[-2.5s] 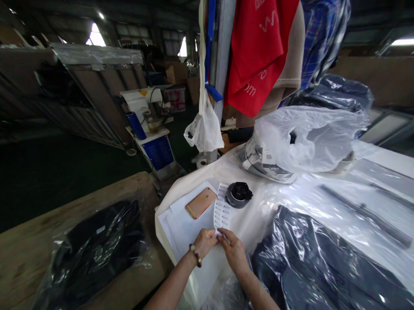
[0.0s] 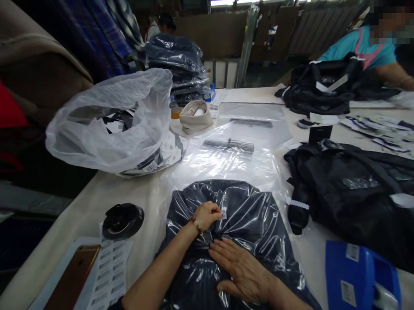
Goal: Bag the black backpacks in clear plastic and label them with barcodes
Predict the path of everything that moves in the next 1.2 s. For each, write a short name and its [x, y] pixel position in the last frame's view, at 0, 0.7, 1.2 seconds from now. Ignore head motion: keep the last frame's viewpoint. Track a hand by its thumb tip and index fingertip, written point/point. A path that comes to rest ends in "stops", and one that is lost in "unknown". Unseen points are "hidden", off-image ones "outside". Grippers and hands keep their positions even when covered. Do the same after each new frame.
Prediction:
right hand: [220, 293]/[209, 253] [219, 289]/[209, 252] [231, 225]/[222, 215]

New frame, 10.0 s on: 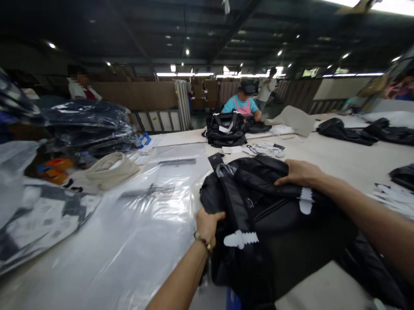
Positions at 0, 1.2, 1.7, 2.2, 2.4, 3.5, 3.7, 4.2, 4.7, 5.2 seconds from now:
black backpack with white clips: [272, 224] outside outside outside outside outside outside outside outside outside
black and white hang tags: [216, 160] [96, 258] [96, 258] [96, 258] [96, 258] [96, 258] [96, 258] [109, 250] [90, 247] outside
left hand: [225, 217]/[218, 206] outside unknown
right hand: [275, 183]/[286, 172] outside outside outside outside outside outside [121, 252]/[140, 237] [104, 250]/[114, 245] outside

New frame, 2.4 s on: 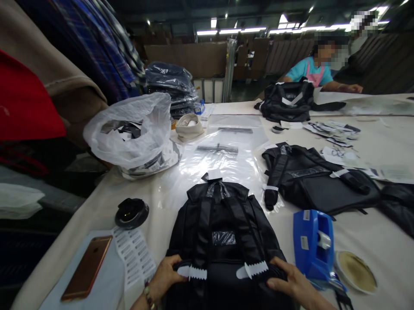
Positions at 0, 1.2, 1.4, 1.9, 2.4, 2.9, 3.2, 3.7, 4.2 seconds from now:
black backpack with white clips: [223, 250] [221, 222] [221, 218] [214, 206] [212, 207] [218, 218] stops
black and white hang tags: [212, 175] [212, 175] [212, 175] [212, 173] [202, 168] [218, 195] [221, 201] [220, 203] [218, 198]
left hand: [185, 278]/[186, 271] [221, 227]/[217, 205] [223, 229]/[224, 208] [228, 213]/[226, 206] [228, 214]/[227, 206] [212, 211]/[215, 203] [208, 196]/[212, 200] [214, 206]/[214, 208] [210, 199]/[211, 202]
right hand: [270, 281]/[269, 275] [232, 221]/[229, 202] [228, 222]/[223, 208] [215, 177]/[221, 173] [206, 174]/[208, 173] [226, 196]/[227, 197] [225, 200]/[226, 202] [228, 203]/[223, 190] [222, 216]/[214, 203]

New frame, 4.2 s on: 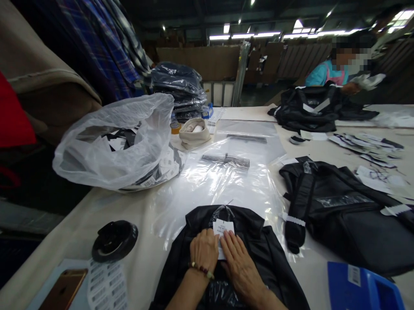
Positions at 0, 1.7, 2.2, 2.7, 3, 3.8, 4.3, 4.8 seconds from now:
black backpack with white clips: [225, 267] [229, 228] [228, 225] [228, 222] [228, 222] [228, 223] [228, 223] [226, 225]
black and white hang tags: [223, 237] hidden hidden hidden hidden hidden [226, 214] [226, 214]
left hand: [213, 233]/[213, 237] [238, 217]/[229, 221] unknown
right hand: [227, 259]/[218, 240] [250, 209]/[245, 202] [236, 200]/[231, 193] [232, 192]/[233, 197] [235, 191]/[235, 193] [240, 193]/[236, 192] [229, 196]/[231, 196] [231, 207]/[234, 210]

